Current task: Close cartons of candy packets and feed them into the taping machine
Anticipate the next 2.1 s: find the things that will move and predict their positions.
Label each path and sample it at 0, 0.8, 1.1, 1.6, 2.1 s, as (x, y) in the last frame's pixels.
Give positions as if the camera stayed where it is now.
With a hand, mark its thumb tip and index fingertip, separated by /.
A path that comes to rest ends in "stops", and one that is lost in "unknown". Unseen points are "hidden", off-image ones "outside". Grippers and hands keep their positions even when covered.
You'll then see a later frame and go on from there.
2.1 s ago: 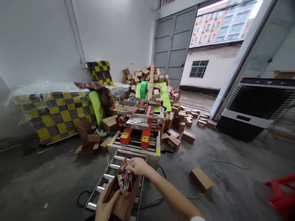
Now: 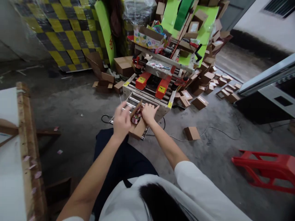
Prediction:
brown cardboard carton of candy packets: (139, 121) (141, 119) (143, 118) (151, 90) hidden
left hand: (130, 112)/(133, 107) (139, 120)/(135, 111) (139, 115)/(135, 109) (103, 123)/(100, 118) outside
right hand: (144, 106)/(145, 107) (133, 127)/(142, 114) (136, 135)/(140, 114) (142, 89)/(150, 83) (127, 113)/(125, 108)

